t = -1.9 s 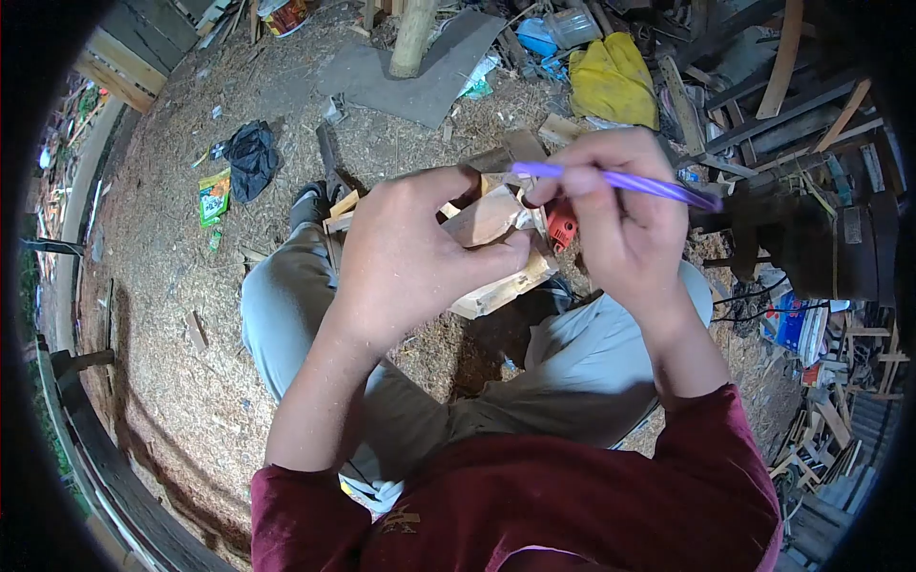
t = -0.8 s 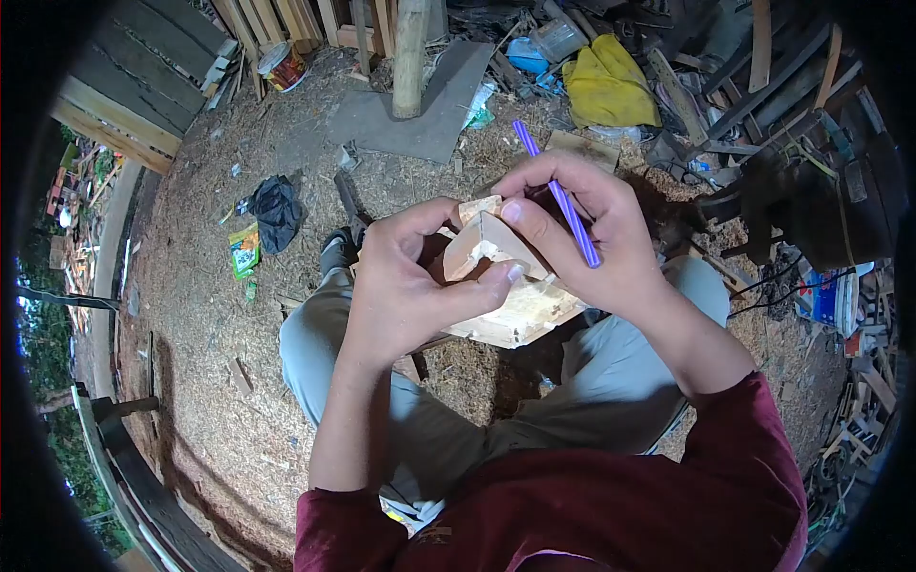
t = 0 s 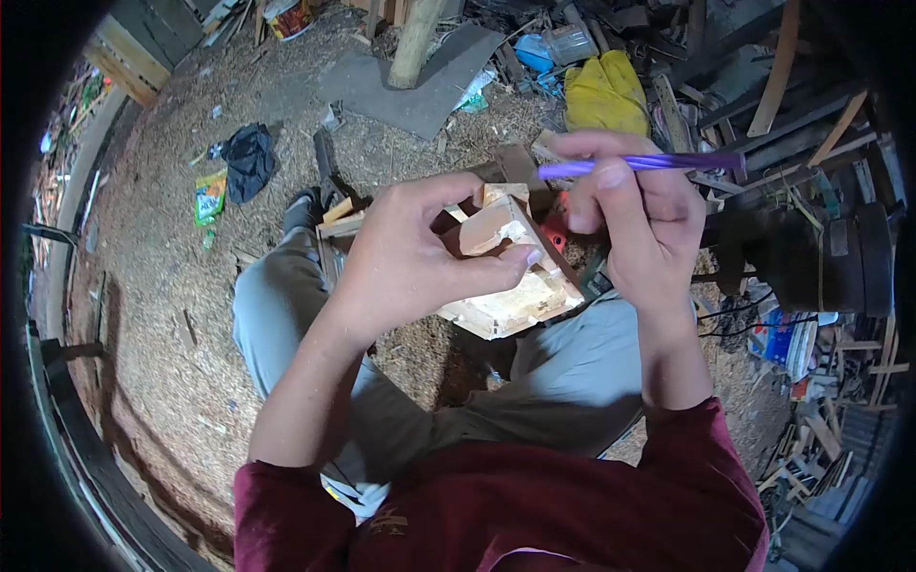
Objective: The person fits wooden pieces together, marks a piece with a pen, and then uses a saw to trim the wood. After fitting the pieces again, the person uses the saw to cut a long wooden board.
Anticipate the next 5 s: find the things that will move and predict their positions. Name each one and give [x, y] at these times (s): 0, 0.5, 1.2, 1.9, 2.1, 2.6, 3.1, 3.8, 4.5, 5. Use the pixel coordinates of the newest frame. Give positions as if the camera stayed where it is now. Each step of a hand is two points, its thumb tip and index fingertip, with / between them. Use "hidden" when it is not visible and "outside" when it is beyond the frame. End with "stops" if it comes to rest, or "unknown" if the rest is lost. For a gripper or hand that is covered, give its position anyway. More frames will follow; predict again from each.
purple striped pen: [640, 163] [581, 182] [584, 184] [564, 207] [566, 210] [569, 209] [564, 214] [587, 203] [581, 183] [582, 185]
small square wooden box: [508, 276] [498, 285] [493, 285] [495, 287] [495, 287] [494, 289] [497, 292] [495, 294] [518, 287] [521, 289]
left hand: [512, 263]/[497, 232] [514, 268]/[489, 233] [517, 271]/[482, 232] [516, 268]/[483, 229] [514, 271]/[483, 227] [516, 272]/[482, 226] [519, 275]/[481, 232] [529, 271]/[484, 246] [511, 279]/[503, 233] [524, 275]/[512, 239]
right hand: [595, 167]/[562, 147] [523, 203]/[531, 188] [522, 206]/[534, 190] [505, 228]/[517, 204] [509, 227]/[521, 203] [511, 225]/[522, 202] [510, 229]/[523, 208] [524, 220]/[537, 205] [537, 204]/[533, 185] [539, 211]/[532, 196]

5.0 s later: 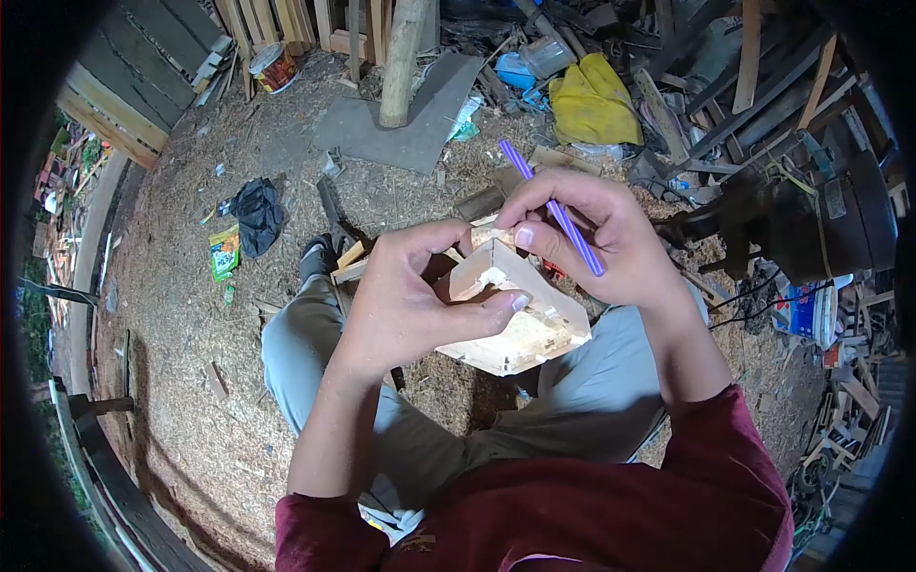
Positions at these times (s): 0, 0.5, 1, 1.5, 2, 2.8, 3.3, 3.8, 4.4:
purple striped pen: [554, 209] [621, 197] [576, 206] [559, 206] [572, 194] [571, 194] [560, 215] [568, 196] [558, 206]
short flat wooden slat: [490, 232] [490, 234] [498, 248] [498, 250] [499, 246] [491, 245] stops
right hand: [518, 241]/[509, 228] [563, 191]/[526, 180] [515, 248]/[520, 233] [502, 256]/[512, 235] [514, 236]/[522, 224] [516, 231]/[522, 220] [502, 249]/[508, 237] [513, 231]/[515, 221] [506, 242]/[508, 231]

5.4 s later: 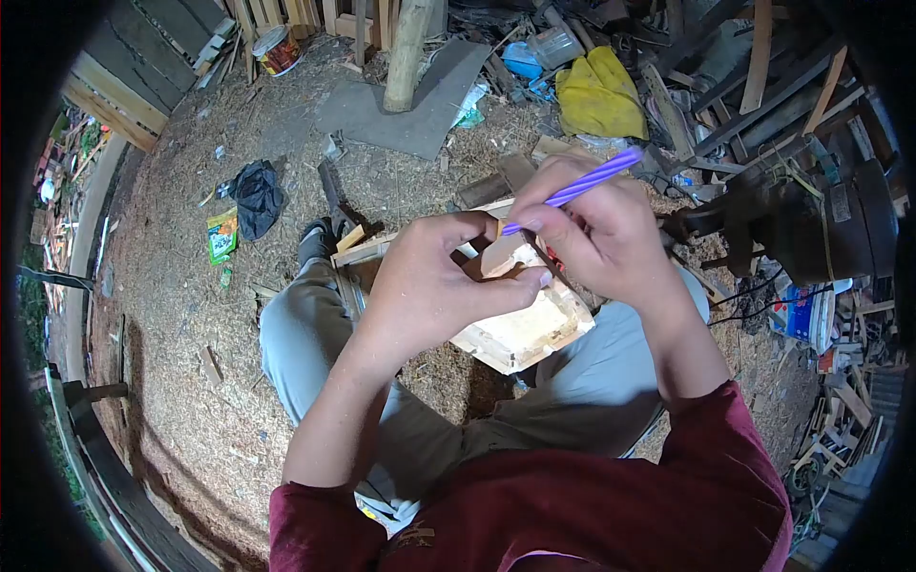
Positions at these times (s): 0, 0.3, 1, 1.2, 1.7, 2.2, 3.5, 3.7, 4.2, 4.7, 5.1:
purple striped pen: [574, 190] [620, 137] [493, 250] [504, 264] [504, 264] [504, 264] hidden hidden hidden hidden hidden
small square wooden box: [521, 310] [512, 304] [351, 239] [344, 256] [439, 317] [482, 308] [473, 303] [469, 310] [462, 313] [453, 314] [453, 314]
short flat wooden slat: [501, 229] [493, 224] [447, 223] [431, 222] [382, 223] [387, 194] [409, 206] [402, 213] [389, 221] [378, 218] [376, 215]
left hand: [531, 287]/[514, 261] [521, 278]/[507, 254] [318, 188]/[326, 195] [313, 220]/[318, 205] [402, 290]/[370, 253] [409, 261]/[382, 197] [384, 236]/[397, 179] [377, 242]/[393, 187] [365, 250]/[376, 189] [352, 244]/[362, 186] [353, 240]/[359, 183]
right hand: [522, 218]/[524, 211] [579, 141]/[570, 155] [503, 250]/[516, 237] [506, 194]/[501, 187] [492, 240]/[466, 245] [499, 281]/[505, 259] [511, 278]/[523, 263] [508, 279]/[521, 264] [502, 285]/[514, 270] [491, 284]/[501, 268] [486, 282]/[498, 269]

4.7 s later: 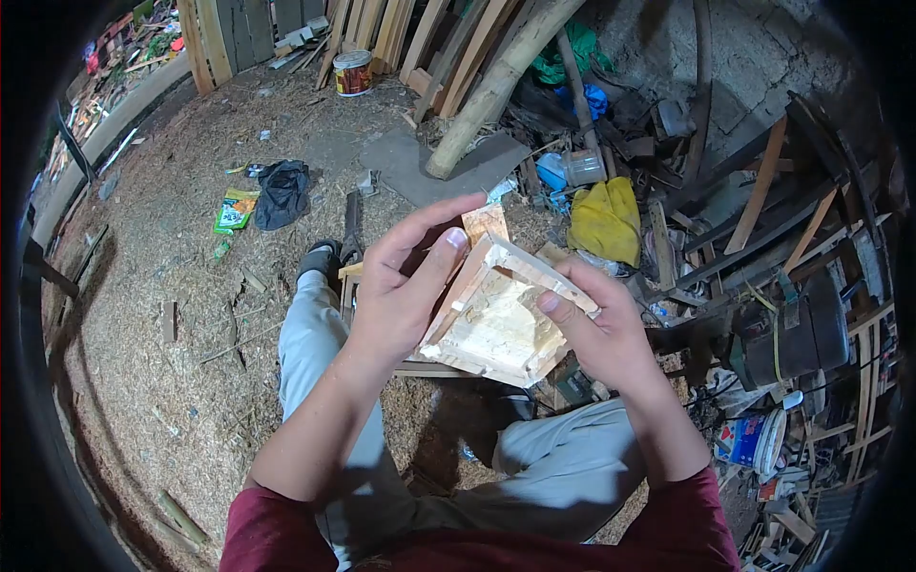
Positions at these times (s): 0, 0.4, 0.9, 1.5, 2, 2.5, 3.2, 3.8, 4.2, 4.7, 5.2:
small square wooden box: [504, 313] [503, 314] [506, 315] [504, 318] [505, 323] [504, 326] [505, 326] [506, 333] [509, 335] [510, 334] [505, 325]
short flat wooden slat: [484, 226] [481, 224] [487, 226] [488, 231] [487, 236] [488, 245] [488, 247] [489, 255] [491, 258] [489, 265] [476, 267]
left hand: [461, 234]/[478, 202] [460, 233]/[476, 199] [464, 240]/[482, 207] [464, 245]/[486, 213] [462, 251]/[485, 225] [462, 259]/[483, 238] [461, 261]/[483, 239] [455, 271]/[479, 249] [457, 274]/[482, 253] [479, 342]/[481, 256] [475, 321]/[464, 242]
right hand: [537, 300]/[539, 297] [533, 298]/[537, 297] [536, 298]/[539, 294] [534, 303]/[539, 295] [536, 308]/[537, 299] [535, 314]/[536, 302] [536, 316]/[537, 306] [534, 327]/[543, 312] [538, 332]/[546, 312] [536, 331]/[545, 310] [531, 335]/[542, 307]

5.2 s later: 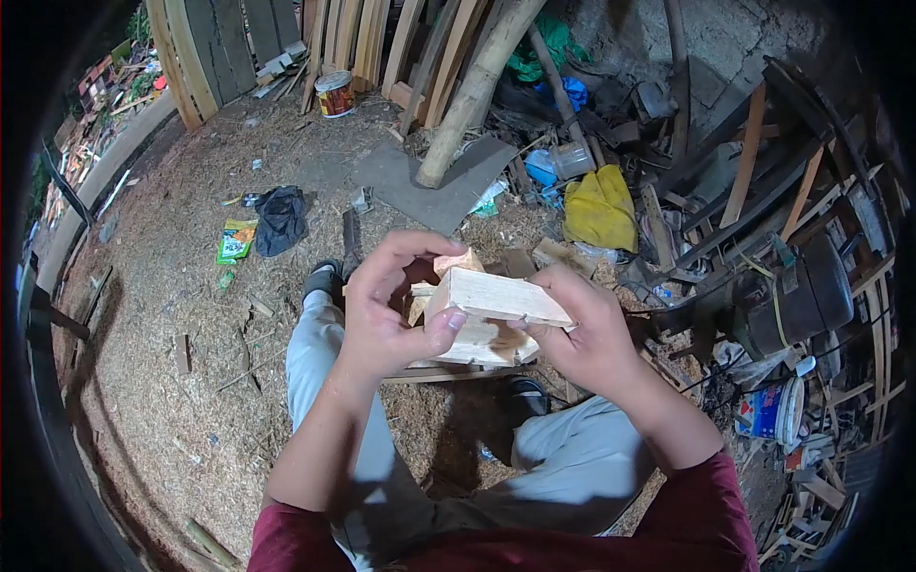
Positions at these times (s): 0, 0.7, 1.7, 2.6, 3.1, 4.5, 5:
small square wooden box: [490, 317] [492, 300] [497, 278] [529, 278] [536, 276] [552, 285] [551, 285]
short flat wooden slat: [455, 266] [456, 238] [442, 246] [471, 257] [477, 268] [484, 283] [482, 282]
left hand: [460, 316]/[441, 244] [471, 269]/[449, 229] [463, 247]/[440, 242] [493, 274]/[470, 253] [502, 292]/[493, 259] [514, 307]/[513, 282] [512, 306]/[515, 283]
right hand: [517, 325]/[525, 298] [510, 286]/[518, 261] [534, 223]/[498, 238] [552, 219]/[541, 234] [550, 227]/[552, 229] [555, 245]/[558, 244] [553, 246]/[562, 242]

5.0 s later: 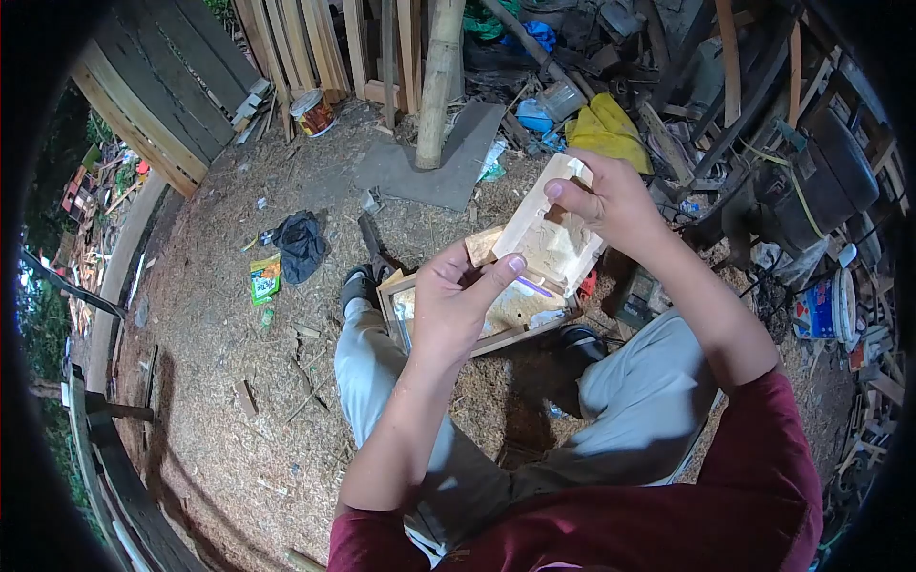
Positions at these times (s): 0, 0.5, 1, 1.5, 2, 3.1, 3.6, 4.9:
small square wooden box: [552, 229] [553, 232] [537, 237] [535, 237] [541, 239] [523, 227] [505, 241] [495, 283]
short flat wooden slat: [484, 246] [487, 242] [469, 206] [472, 210] [478, 212] [453, 213] [433, 222] [327, 309]
left hand: [519, 261]/[517, 237] [506, 249]/[513, 241] [480, 229]/[482, 212] [487, 238]/[484, 214] [494, 240]/[487, 223] [509, 254]/[481, 215] [472, 232]/[462, 220] [306, 290]/[318, 270]
right hand: [540, 189]/[554, 183] [545, 181]/[551, 188] [536, 161]/[519, 206] [535, 163]/[510, 205] [539, 167]/[523, 208] [539, 164]/[535, 179] [530, 186]/[519, 192] [492, 254]/[513, 255]

